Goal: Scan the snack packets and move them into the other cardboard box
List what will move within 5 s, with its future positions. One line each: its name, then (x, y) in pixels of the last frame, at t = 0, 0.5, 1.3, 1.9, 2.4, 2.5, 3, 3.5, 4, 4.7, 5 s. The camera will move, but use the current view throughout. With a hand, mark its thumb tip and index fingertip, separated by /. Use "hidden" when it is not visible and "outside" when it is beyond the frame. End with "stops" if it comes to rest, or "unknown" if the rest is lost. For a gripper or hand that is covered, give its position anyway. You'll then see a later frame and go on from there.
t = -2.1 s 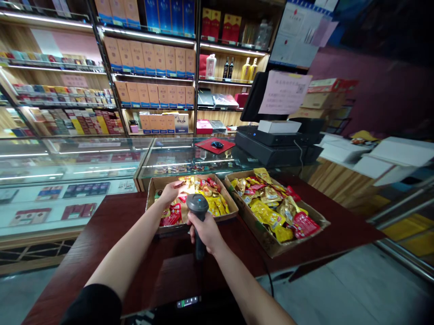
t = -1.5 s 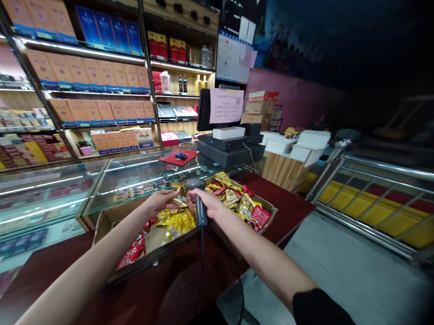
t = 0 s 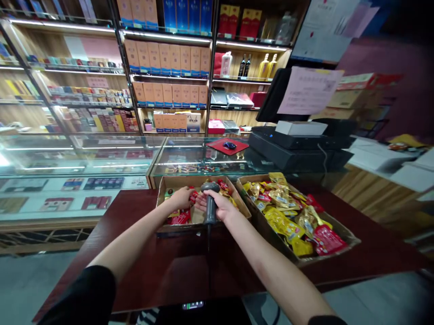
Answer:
handheld barcode scanner: (211, 200) (218, 202) (228, 198) (225, 199) (223, 200) (225, 208) (214, 227) (212, 221) (214, 219) (225, 187) (254, 184)
red snack packet: (193, 196) (192, 184) (211, 194) (204, 180) (201, 177) (201, 178) (201, 178) (202, 176) (202, 177) (205, 179) (234, 176)
left hand: (192, 203)/(195, 191) (197, 189)/(196, 186) (205, 201)/(207, 201) (206, 186)/(204, 183) (205, 184)/(203, 182) (204, 184)/(202, 183) (204, 185)/(202, 183) (204, 182)/(203, 180) (204, 182)/(203, 181) (208, 184)/(205, 181) (238, 179)/(232, 178)
right hand: (204, 192)/(204, 194) (212, 194)/(211, 194) (219, 187)/(217, 184) (220, 193)/(219, 188) (217, 194)/(215, 192) (215, 200)/(214, 200) (203, 220)/(204, 224) (201, 214)/(201, 225) (203, 212)/(203, 221) (219, 179)/(218, 179) (249, 177)/(249, 176)

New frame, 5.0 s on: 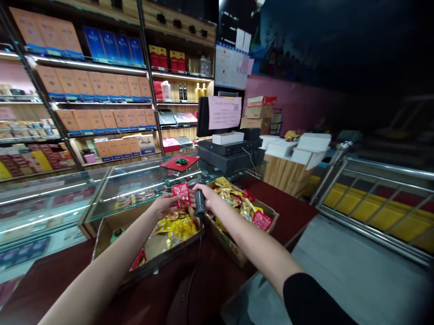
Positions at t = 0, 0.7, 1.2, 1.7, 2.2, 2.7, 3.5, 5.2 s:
handheld barcode scanner: (199, 196) (244, 182) (177, 211) (163, 224) (164, 224) (169, 219) (174, 206) (151, 238)
red snack packet: (181, 193) (232, 194) stops
large yellow snack packet: (116, 257) (116, 257) (116, 257) (123, 255) (124, 232) (147, 215) (153, 205) (150, 202)
left hand: (183, 196)/(179, 196) (206, 184)/(205, 184) (141, 212)/(141, 208) (127, 239)/(126, 237) (127, 225)/(129, 226) (139, 219)/(144, 216) (147, 203)/(148, 203) (141, 201)/(143, 202)
right hand: (193, 190)/(192, 190) (238, 177)/(236, 176) (169, 202)/(169, 204) (156, 215)/(154, 220) (158, 216)/(155, 219) (163, 208)/(163, 212) (163, 199)/(167, 199) (138, 241)/(144, 248)

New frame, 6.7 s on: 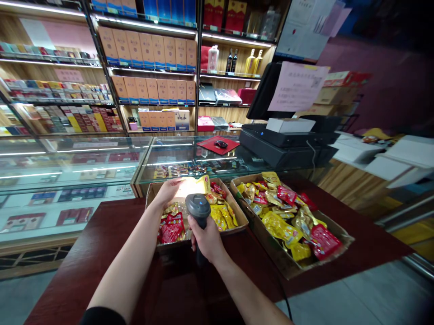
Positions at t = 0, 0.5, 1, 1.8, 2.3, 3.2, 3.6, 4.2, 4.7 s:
handheld barcode scanner: (199, 221) (205, 219) (285, 200) (272, 202) (194, 216) (198, 215) (217, 214) (207, 237) (206, 235)
large yellow snack packet: (193, 187) (194, 186) (247, 190) (312, 237) stops
small gold snack packet: hidden hidden hidden hidden hidden (176, 189) (184, 188) (195, 186) (194, 186)
left hand: (188, 182)/(190, 182) (188, 182)/(189, 182) (247, 186)/(245, 185) (220, 192)/(216, 190) (167, 212)/(166, 212) (178, 195)/(174, 185) unknown
right hand: (189, 216)/(192, 222) (196, 211)/(196, 213) (278, 188)/(275, 189) (264, 193)/(260, 191) (185, 207)/(185, 211) (191, 204)/(190, 208) (206, 204)/(206, 203) (196, 230)/(198, 231) (194, 231)/(198, 233)

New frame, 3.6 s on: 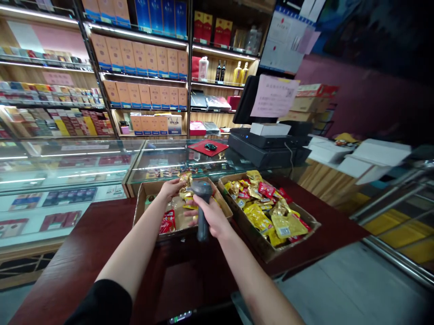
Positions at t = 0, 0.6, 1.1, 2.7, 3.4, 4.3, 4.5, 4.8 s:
handheld barcode scanner: (203, 205) (194, 226) (193, 223) (197, 219) (263, 181) (194, 204) (194, 209) (195, 210)
small gold snack packet: (175, 186) (185, 184) (184, 184) (183, 184) (245, 180) hidden hidden hidden
red snack packet: (168, 219) (168, 219) (168, 219) (168, 219) hidden (169, 229) (169, 229) (169, 205)
right hand: (193, 196)/(194, 196) (184, 219)/(186, 222) (182, 219)/(186, 223) (186, 212)/(188, 214) (256, 173)/(257, 174) (186, 197)/(186, 201) (186, 201)/(184, 206) (187, 199)/(186, 205)

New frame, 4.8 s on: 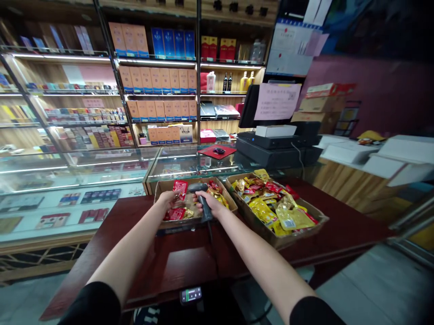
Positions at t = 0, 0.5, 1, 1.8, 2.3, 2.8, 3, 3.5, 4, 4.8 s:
handheld barcode scanner: (203, 200) (203, 200) (203, 200) (196, 218) (196, 215) (196, 216) (196, 216) (215, 193) (261, 187) (274, 185)
red snack packet: (180, 190) (184, 180) (191, 184) (191, 187) (190, 185) (191, 184) (191, 185) (193, 185) (239, 183) (297, 205)
left hand: (184, 190)/(179, 192) (188, 183)/(186, 182) (194, 186)/(193, 188) (193, 186)/(191, 187) (192, 183)/(191, 185) (191, 184)/(191, 185) (191, 184)/(191, 185) (195, 184)/(193, 186) (246, 182)/(240, 182) (240, 178)/(235, 176)
right hand: (196, 191)/(195, 197) (196, 191)/(196, 196) (195, 192)/(197, 198) (188, 213)/(191, 218) (186, 211)/(188, 214) (187, 211)/(189, 215) (188, 211)/(190, 216) (209, 187)/(209, 185) (255, 182)/(254, 181) (267, 182)/(265, 180)

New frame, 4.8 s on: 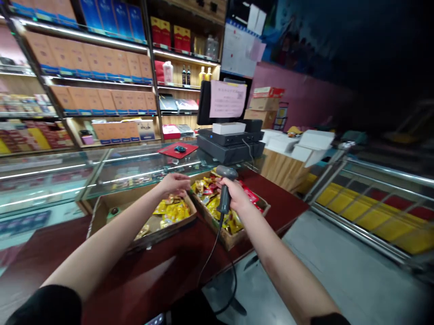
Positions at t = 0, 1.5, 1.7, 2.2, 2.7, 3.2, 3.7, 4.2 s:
handheld barcode scanner: (226, 186) (162, 215) (158, 226) (151, 234) (146, 235) (158, 214) (168, 192) (178, 190)
red snack packet: hidden (147, 199) (142, 200) (140, 197) (140, 196) (139, 196) (142, 198) (154, 193)
left hand: (194, 182)/(190, 180) (153, 198)/(152, 199) (150, 197)/(148, 198) (148, 193)/(147, 196) (147, 193)/(148, 194) (147, 193)/(147, 195) (147, 193)/(146, 195) (158, 189)/(157, 190)
right hand: (220, 183)/(218, 181) (152, 207)/(155, 206) (147, 216)/(151, 220) (137, 227)/(144, 231) (133, 227)/(140, 232) (148, 207)/(149, 207) (162, 186)/(155, 189) (173, 182)/(167, 183)

